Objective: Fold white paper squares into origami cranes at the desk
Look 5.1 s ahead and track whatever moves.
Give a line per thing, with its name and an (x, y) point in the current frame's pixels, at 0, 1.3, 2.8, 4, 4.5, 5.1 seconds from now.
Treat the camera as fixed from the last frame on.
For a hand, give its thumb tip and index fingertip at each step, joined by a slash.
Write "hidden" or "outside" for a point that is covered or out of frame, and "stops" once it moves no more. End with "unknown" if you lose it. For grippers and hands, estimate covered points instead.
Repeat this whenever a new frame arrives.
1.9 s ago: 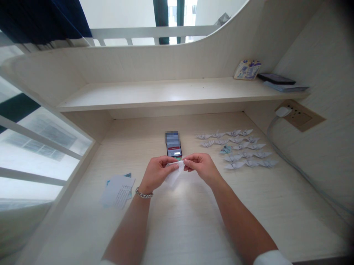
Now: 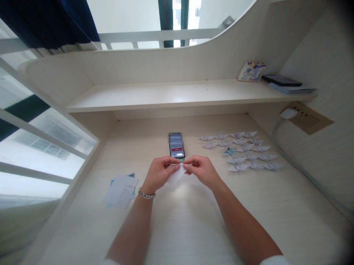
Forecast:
folded white origami paper: (177, 174) (176, 170) (175, 168) (172, 167) (175, 168) (176, 173)
left hand: (180, 167)/(181, 163) (178, 161)/(178, 157) (176, 161)/(175, 157) (174, 161)/(173, 157) (177, 162)/(176, 159) (181, 164)/(179, 161)
right hand: (184, 166)/(183, 165) (184, 164)/(184, 163) (188, 162)/(186, 166) (193, 158)/(189, 158) (187, 164)/(186, 167) (183, 165)/(183, 168)

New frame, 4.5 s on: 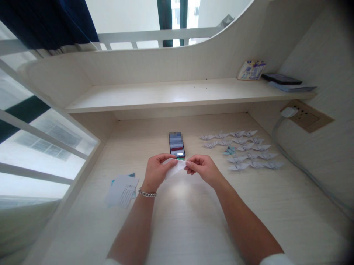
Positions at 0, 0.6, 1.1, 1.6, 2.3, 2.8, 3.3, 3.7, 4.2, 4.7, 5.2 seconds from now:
folded white origami paper: (175, 168) (177, 172) (178, 171) (177, 169) (180, 170) (172, 166) (179, 168) (176, 163) (181, 167) (170, 161) (179, 178)
left hand: (177, 161)/(176, 158) (181, 164)/(180, 160) (179, 162)/(179, 157) (178, 159)/(177, 154) (182, 162)/(179, 158) (169, 156)/(163, 152) (182, 162)/(178, 157) (174, 155)/(169, 153) (182, 160)/(178, 156) (167, 154)/(162, 150) (181, 169)/(182, 172)
right hand: (187, 163)/(186, 167) (184, 164)/(183, 167) (184, 164)/(183, 167) (184, 163)/(184, 166) (184, 164)/(183, 167) (189, 168)/(188, 169) (184, 165)/(183, 167) (184, 167)/(182, 158) (186, 163)/(184, 163) (189, 165)/(190, 167) (187, 169)/(187, 171)

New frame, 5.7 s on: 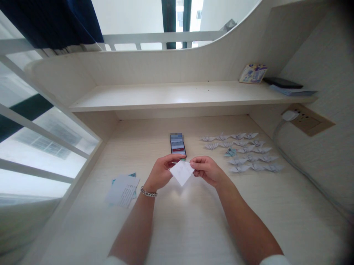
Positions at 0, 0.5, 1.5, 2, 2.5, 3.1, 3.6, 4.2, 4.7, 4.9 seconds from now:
folded white origami paper: (182, 172) (185, 166) (183, 171) (184, 172) (185, 178) (185, 186) (184, 187) (184, 186) (183, 181) (182, 182)
left hand: (182, 168)/(185, 158) (181, 164)/(181, 163) (179, 165)/(181, 164) (182, 167)/(185, 166) (185, 172)/(187, 168) (186, 179)/(184, 174) (186, 181)/(183, 175) (186, 181)/(183, 174) (185, 181)/(181, 171) (186, 182)/(184, 175)
right hand: (192, 166)/(191, 167) (191, 161)/(189, 162) (193, 168)/(188, 163) (196, 165)/(188, 165) (191, 177)/(188, 172) (188, 182)/(186, 178) stops

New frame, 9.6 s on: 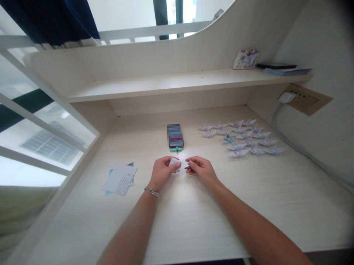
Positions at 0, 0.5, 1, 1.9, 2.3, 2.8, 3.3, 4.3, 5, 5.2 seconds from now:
left hand: (182, 164)/(180, 162) (183, 166)/(182, 163) (183, 166)/(182, 164) (184, 166)/(183, 166) (182, 164)/(182, 166) (182, 164)/(181, 166) (181, 162)/(180, 168) (181, 163)/(179, 169) (183, 165)/(182, 170) (181, 164)/(179, 172)
right hand: (189, 161)/(186, 161) (185, 165)/(185, 168) (185, 165)/(185, 168) (184, 166)/(184, 169) stops

